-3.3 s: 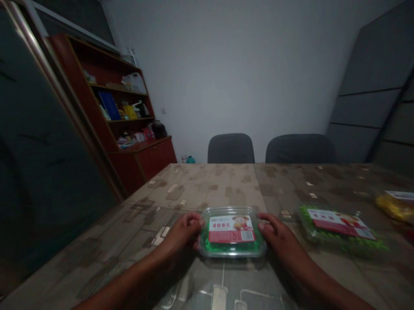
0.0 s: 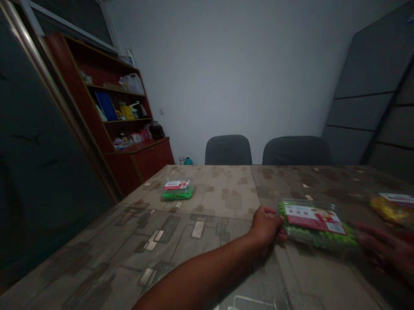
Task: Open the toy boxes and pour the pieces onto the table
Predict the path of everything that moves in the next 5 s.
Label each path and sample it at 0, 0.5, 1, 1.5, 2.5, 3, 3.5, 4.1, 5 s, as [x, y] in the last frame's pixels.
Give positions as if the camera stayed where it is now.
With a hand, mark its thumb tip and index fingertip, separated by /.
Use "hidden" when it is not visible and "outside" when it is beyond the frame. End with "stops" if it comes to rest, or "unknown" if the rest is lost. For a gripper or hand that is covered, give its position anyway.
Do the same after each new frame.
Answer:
clear box of lime-green pieces: [314, 225] [195, 209] [166, 208] [165, 210] [160, 209] [160, 209] [160, 209] [160, 209] [171, 211]
clear box of red pieces: outside outside outside outside outside outside [364, 223] [230, 197] [214, 193]
left hand: [280, 220]/[274, 212] [181, 208]/[177, 204] [145, 211]/[144, 205] [144, 212]/[144, 207] [322, 238]/[321, 230] [396, 242]/[388, 235] [324, 226]/[315, 221] [189, 204]/[187, 200] [166, 217]/[168, 193]

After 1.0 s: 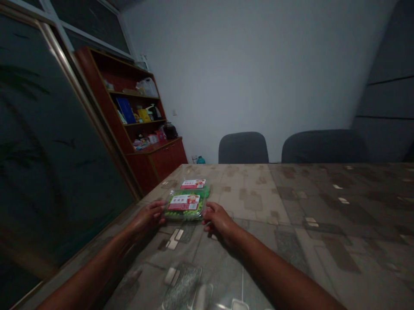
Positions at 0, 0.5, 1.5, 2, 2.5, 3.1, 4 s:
clear box of red pieces: hidden hidden outside outside [410, 233] [250, 198] [233, 194]
left hand: [166, 209]/[164, 204] [165, 211]/[164, 206] [375, 252]/[372, 242] outside [374, 236]/[360, 230] [209, 204]/[206, 200] [186, 217]/[186, 193]
right hand: [201, 212]/[202, 206] [220, 231]/[217, 221] outside unknown

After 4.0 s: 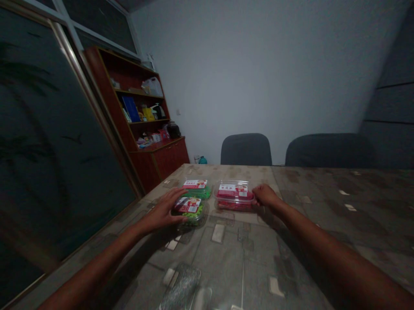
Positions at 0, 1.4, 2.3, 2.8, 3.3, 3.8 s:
clear box of red pieces: [235, 195] [225, 196] stops
left hand: [186, 217]/[188, 193] [174, 231]/[183, 196] [176, 228]/[186, 194] [172, 225]/[182, 192] [171, 231]/[179, 196] [169, 231]/[179, 194]
right hand: [247, 189]/[250, 197] [238, 188]/[240, 195] [238, 192]/[238, 194] [241, 191]/[240, 193] [243, 192]/[243, 191] [239, 192]/[239, 191]

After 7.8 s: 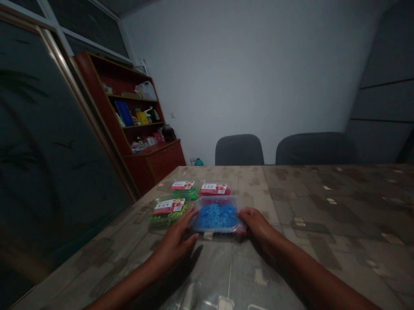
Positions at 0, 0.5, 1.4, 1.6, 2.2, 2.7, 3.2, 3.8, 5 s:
clear box of lime-green pieces: [169, 212] [171, 211] [167, 215] [164, 215] [172, 216] [173, 217] [173, 218] [175, 222] [176, 213]
clear box of blue pieces: [216, 215] [227, 219] [210, 216] [207, 217] [217, 217] [218, 217] [216, 217] [223, 217] [226, 214]
left hand: [197, 232]/[198, 213] [162, 196]/[159, 196] [158, 199]/[159, 200] [157, 198]/[157, 199] [164, 201]/[164, 201] [164, 202]/[165, 202] [163, 203]/[162, 200] [164, 207]/[166, 205] [234, 230]/[235, 213]
right hand: [236, 211]/[235, 218] [246, 209]/[248, 219] [227, 211]/[226, 219] [225, 212]/[222, 219] [235, 210]/[233, 217] [238, 209]/[235, 215] [237, 209]/[235, 215] [241, 208]/[243, 217] unknown

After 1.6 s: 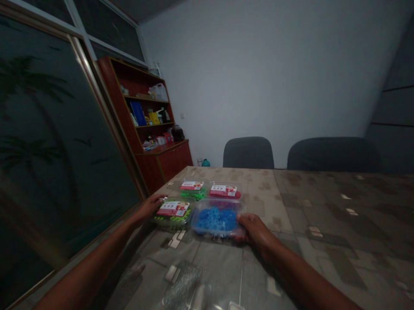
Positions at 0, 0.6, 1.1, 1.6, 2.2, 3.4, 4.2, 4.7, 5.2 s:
clear box of lime-green pieces: [173, 214] [181, 215] [182, 216] [181, 217] [184, 221] [185, 212] [185, 212] [185, 211] [154, 232]
clear box of blue pieces: [217, 219] [227, 219] [229, 219] [225, 219] [233, 220] [237, 217] [229, 199] [220, 194] [220, 194]
clear box of yellow pieces: hidden hidden hidden hidden hidden hidden hidden [227, 225] [216, 215]
left hand: [168, 196]/[167, 197] [174, 200]/[174, 199] [174, 201]/[174, 200] [173, 201]/[172, 199] [174, 206]/[176, 203] [244, 234]/[246, 217] [229, 205]/[234, 195] [172, 203]/[172, 199] [142, 218]/[148, 211]
right hand: [235, 215]/[232, 222] [245, 213]/[243, 221] [248, 213]/[246, 219] [247, 213]/[245, 219] [251, 212]/[254, 221] unknown

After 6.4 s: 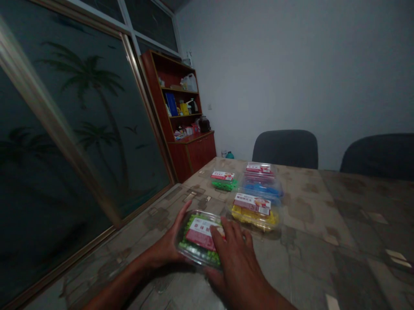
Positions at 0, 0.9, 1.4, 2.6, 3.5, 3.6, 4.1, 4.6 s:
clear box of lime-green pieces: [203, 239] [191, 233] [192, 230] [214, 255] [206, 262] [206, 265] [208, 272] [221, 288]
left hand: [191, 266]/[188, 202] [183, 257]/[180, 201] [181, 253]/[178, 201] [190, 293]/[193, 221] [160, 300]/[183, 224] [158, 309]/[182, 226] [185, 255]/[188, 229] [200, 247]/[198, 218]
right hand: [204, 269]/[211, 229] [189, 258]/[193, 225] [192, 245]/[194, 223] [237, 279]/[231, 246] [230, 237]/[228, 233] [230, 239]/[227, 236] [237, 245]/[230, 239] [216, 233]/[214, 242]

